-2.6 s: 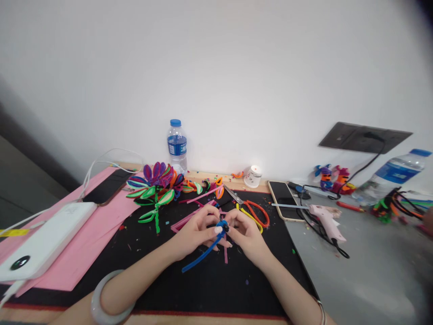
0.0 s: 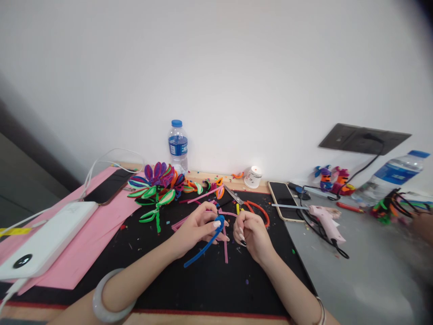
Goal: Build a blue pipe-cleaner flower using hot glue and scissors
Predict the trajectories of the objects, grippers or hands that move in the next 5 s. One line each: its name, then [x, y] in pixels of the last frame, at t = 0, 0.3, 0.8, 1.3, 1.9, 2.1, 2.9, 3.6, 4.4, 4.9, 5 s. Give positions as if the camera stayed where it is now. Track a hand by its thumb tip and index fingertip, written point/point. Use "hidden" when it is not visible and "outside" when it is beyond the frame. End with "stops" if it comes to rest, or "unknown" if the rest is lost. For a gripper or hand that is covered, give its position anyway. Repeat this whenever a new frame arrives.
blue pipe-cleaner flower: [220, 227] [220, 227] [220, 226] [219, 226] [220, 226] [211, 218] stops
left hand: [221, 222]/[217, 216] [221, 222]/[217, 216] [221, 222]/[217, 216] [221, 222]/[217, 216] [222, 222]/[217, 217] [216, 213]/[210, 209] stops
right hand: [241, 225]/[243, 229] [244, 229]/[246, 233] [245, 233]/[243, 232] [246, 217]/[239, 225] [259, 208]/[263, 221] [258, 209]/[263, 225] [249, 208]/[243, 210] [247, 208]/[248, 225] [253, 203]/[238, 200] [248, 207]/[237, 199] [240, 211]/[235, 205]

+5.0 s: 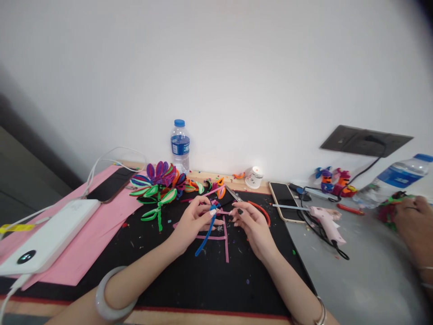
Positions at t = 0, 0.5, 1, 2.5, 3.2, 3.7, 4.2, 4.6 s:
left hand: [216, 210]/[210, 207] [218, 213]/[212, 210] stops
right hand: [241, 211]/[236, 205] [235, 214]/[238, 224] stops

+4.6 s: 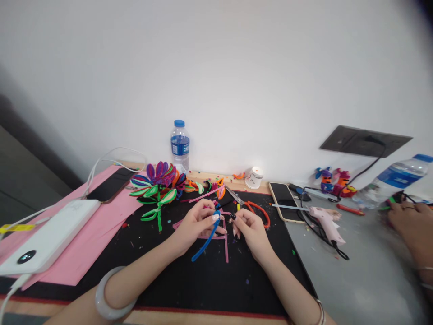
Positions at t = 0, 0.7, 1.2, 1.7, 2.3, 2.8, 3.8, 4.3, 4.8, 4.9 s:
left hand: [219, 216]/[214, 212] [218, 214]/[212, 209] [216, 212]/[211, 208] [217, 214]/[212, 202] [219, 219]/[218, 206] stops
right hand: [233, 215]/[235, 223] [232, 216]/[234, 224] [231, 217]/[231, 225] [230, 218]/[229, 225] [227, 223]/[233, 220] stops

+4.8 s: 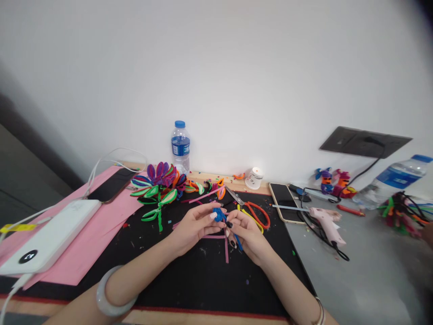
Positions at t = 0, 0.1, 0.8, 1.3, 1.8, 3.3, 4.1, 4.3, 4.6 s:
blue pipe-cleaner flower: [221, 216] [221, 216] [220, 216] [220, 216] [220, 216] [221, 213] [224, 220] [226, 225] [226, 227]
left hand: [217, 215]/[220, 205] [217, 216]/[221, 205] [217, 216]/[220, 204] [217, 215]/[220, 204] [217, 215]/[220, 205] [216, 214]/[220, 203] [223, 232]/[225, 215] [225, 236]/[229, 221] [224, 241]/[229, 219]
right hand: [230, 223]/[230, 221] [230, 223]/[230, 221] [229, 223]/[229, 221] [229, 224]/[229, 222] [229, 223]/[229, 223] [231, 223]/[231, 220] [237, 218]/[234, 213] [237, 217]/[235, 216] [237, 216]/[236, 217]

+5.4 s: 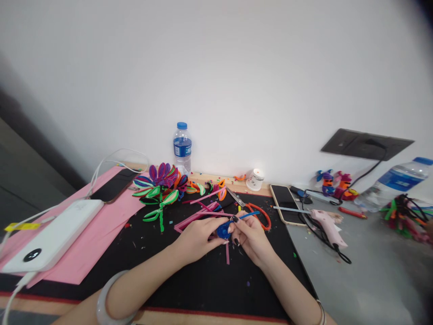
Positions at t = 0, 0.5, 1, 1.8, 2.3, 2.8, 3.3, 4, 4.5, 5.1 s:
pink hot glue gun: [328, 224] [328, 224] [328, 224] [328, 224] [329, 221] [329, 218] [342, 206] [276, 220] [259, 224] [257, 225]
left hand: [225, 242]/[232, 221] [225, 239]/[231, 221] [224, 237]/[230, 221] [220, 230]/[226, 217] [219, 229]/[226, 217] [220, 233]/[227, 220] [221, 231]/[228, 223] [221, 230]/[228, 218] [222, 234]/[228, 219] [222, 235]/[229, 221]
right hand: [237, 217]/[235, 221] [236, 217]/[233, 218] [232, 220]/[232, 219] [243, 222]/[238, 214] [321, 223]/[344, 227] [317, 221]/[334, 222] [324, 215]/[327, 207] [277, 226]/[267, 230] [257, 230]/[251, 236] [254, 231]/[249, 237]

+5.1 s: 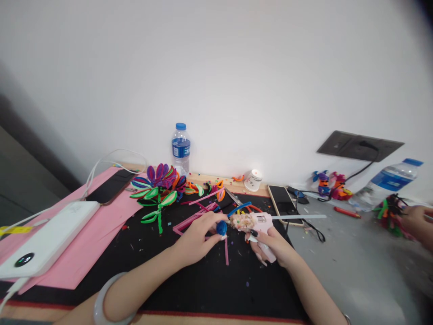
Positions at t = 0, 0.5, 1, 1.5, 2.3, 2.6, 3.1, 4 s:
left hand: [222, 236]/[229, 222] [221, 236]/[227, 220] [224, 236]/[223, 213] stops
right hand: [253, 231]/[248, 238] [255, 231]/[248, 237] [253, 229]/[247, 236] [252, 229]/[248, 234] [251, 227]/[249, 225] [251, 228]/[246, 220] [250, 227]/[246, 222] [249, 229]/[251, 238]

